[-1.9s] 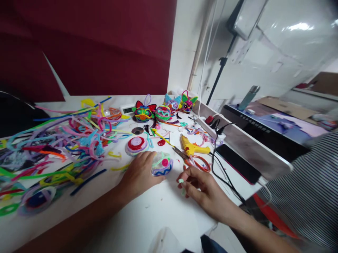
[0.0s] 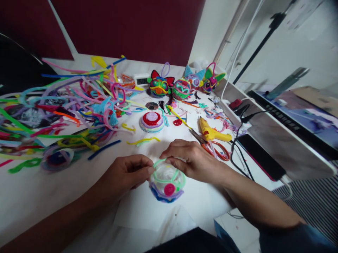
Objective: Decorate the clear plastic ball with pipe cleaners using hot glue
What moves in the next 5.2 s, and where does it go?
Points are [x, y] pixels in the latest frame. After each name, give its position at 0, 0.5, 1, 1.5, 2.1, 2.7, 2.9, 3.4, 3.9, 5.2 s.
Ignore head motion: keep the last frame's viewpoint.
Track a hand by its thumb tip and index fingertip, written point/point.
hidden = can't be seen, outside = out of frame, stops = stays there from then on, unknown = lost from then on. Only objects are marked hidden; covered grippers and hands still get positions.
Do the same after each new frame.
clear plastic ball decorated with pipe cleaners: [167, 181] [167, 181] [167, 181] [167, 181] [165, 182] [168, 178] [168, 177] [167, 175] [167, 175] [166, 177]
short mint green pipe cleaner: [160, 162] [163, 163] [165, 166] [163, 167] [163, 167] [164, 169] stops
left hand: [156, 168]/[152, 174] [155, 164]/[155, 168] [155, 165]/[156, 169] [154, 162]/[154, 169] [156, 163]/[154, 170] [152, 166]/[154, 170] [151, 167]/[154, 168] [151, 169]/[157, 167] [151, 168]/[157, 167] [149, 176]/[163, 166]
right hand: [169, 161]/[160, 163] [173, 169]/[164, 168] [182, 168]/[173, 165] [182, 169]/[174, 162] [166, 208]/[162, 165] [177, 192]/[159, 163] [177, 189]/[160, 161] [179, 197]/[165, 158] [180, 184]/[173, 178] [182, 182]/[171, 179]

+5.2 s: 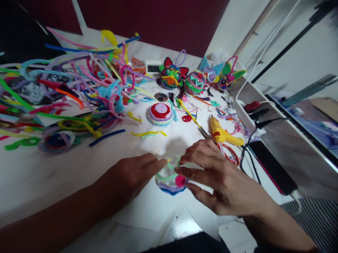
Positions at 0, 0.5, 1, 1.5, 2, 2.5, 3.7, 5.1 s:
clear plastic ball decorated with pipe cleaners: [172, 176] [176, 172] [176, 173] [175, 174] [173, 173] [171, 172] [159, 170] [161, 163]
short mint green pipe cleaner: [172, 167] [173, 168] [173, 167] [170, 169] [166, 169] [163, 168] [152, 157] [160, 161]
left hand: [152, 172]/[168, 163] [158, 180]/[167, 164] [156, 179]/[169, 165] [155, 171]/[165, 167] [156, 165]/[156, 156] [162, 165]/[159, 148] [162, 165]/[161, 155] [159, 164]/[158, 152]
right hand: [190, 185]/[178, 179] [190, 183]/[181, 151] [179, 191]/[171, 145] [180, 186]/[170, 146] [178, 189]/[172, 149] [177, 190]/[175, 150] [164, 169]/[164, 169] [170, 168]/[173, 165]

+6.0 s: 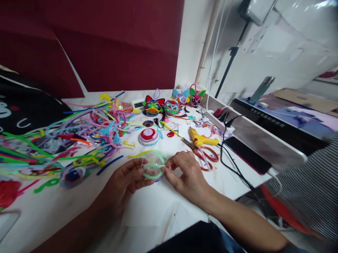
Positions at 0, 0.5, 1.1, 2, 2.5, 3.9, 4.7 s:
short mint green pipe cleaner: [154, 166] [152, 166] [151, 165] [149, 166] [147, 169] [149, 167] [150, 166]
left hand: [148, 169]/[145, 162] [148, 168]/[146, 162] [146, 167]/[143, 160] stops
right hand: [165, 168]/[167, 170] [169, 168]/[168, 171] [170, 180]/[160, 167] [169, 185]/[158, 170] [167, 187]/[156, 174] stops

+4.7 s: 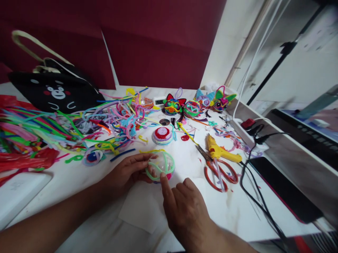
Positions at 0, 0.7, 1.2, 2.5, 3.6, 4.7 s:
clear plastic ball decorated with pipe cleaners: [160, 166] [158, 166] [158, 167] [153, 165] [152, 163] [150, 165]
short mint green pipe cleaner: [156, 167] [154, 166] [153, 168] [147, 163] [145, 157] [145, 160]
yellow hot glue gun: [218, 151] [218, 151] [218, 151] [218, 151] [215, 149] [216, 141]
left hand: [151, 164]/[157, 156] [146, 158]/[157, 158] [156, 171]/[157, 157] [154, 167]/[154, 154] [151, 162]/[151, 152] [150, 164]/[154, 154]
right hand: [169, 193]/[161, 177] [170, 192]/[161, 176] [168, 193]/[161, 179] [186, 192]/[179, 181] [225, 154]/[221, 151] [225, 151]/[220, 139]

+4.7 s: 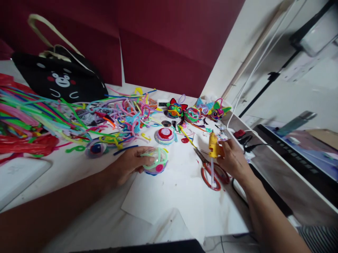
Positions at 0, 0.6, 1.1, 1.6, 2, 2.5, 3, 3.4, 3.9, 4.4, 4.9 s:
yellow hot glue gun: [213, 145] [220, 159] [188, 173] [186, 173] [186, 173] [186, 173] [187, 176] stops
left hand: [157, 159]/[158, 151] [156, 160]/[158, 151] [157, 161]/[159, 151] [158, 161]/[160, 152] [158, 163]/[159, 152] [157, 159]/[151, 150] [157, 159]/[152, 151] [157, 159]/[151, 151] [158, 159]/[152, 151] [157, 159]/[152, 152] [157, 159]/[152, 157]
right hand: [220, 155]/[217, 144] [213, 171]/[206, 165] [188, 187]/[183, 183] [187, 185]/[185, 189] [186, 185]/[181, 185] [186, 185]/[186, 190] [187, 187]/[186, 193] [188, 190]/[183, 191] [186, 190]/[183, 188] [189, 190]/[188, 192] [188, 190]/[190, 192]

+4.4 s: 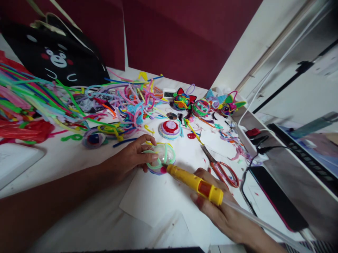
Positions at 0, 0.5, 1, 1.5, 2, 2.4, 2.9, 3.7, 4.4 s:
short mint green pipe cleaner: [153, 153] [153, 153] [154, 154] [157, 158] stops
left hand: [160, 156]/[155, 147] [160, 156]/[154, 152] [161, 157]/[154, 155] stops

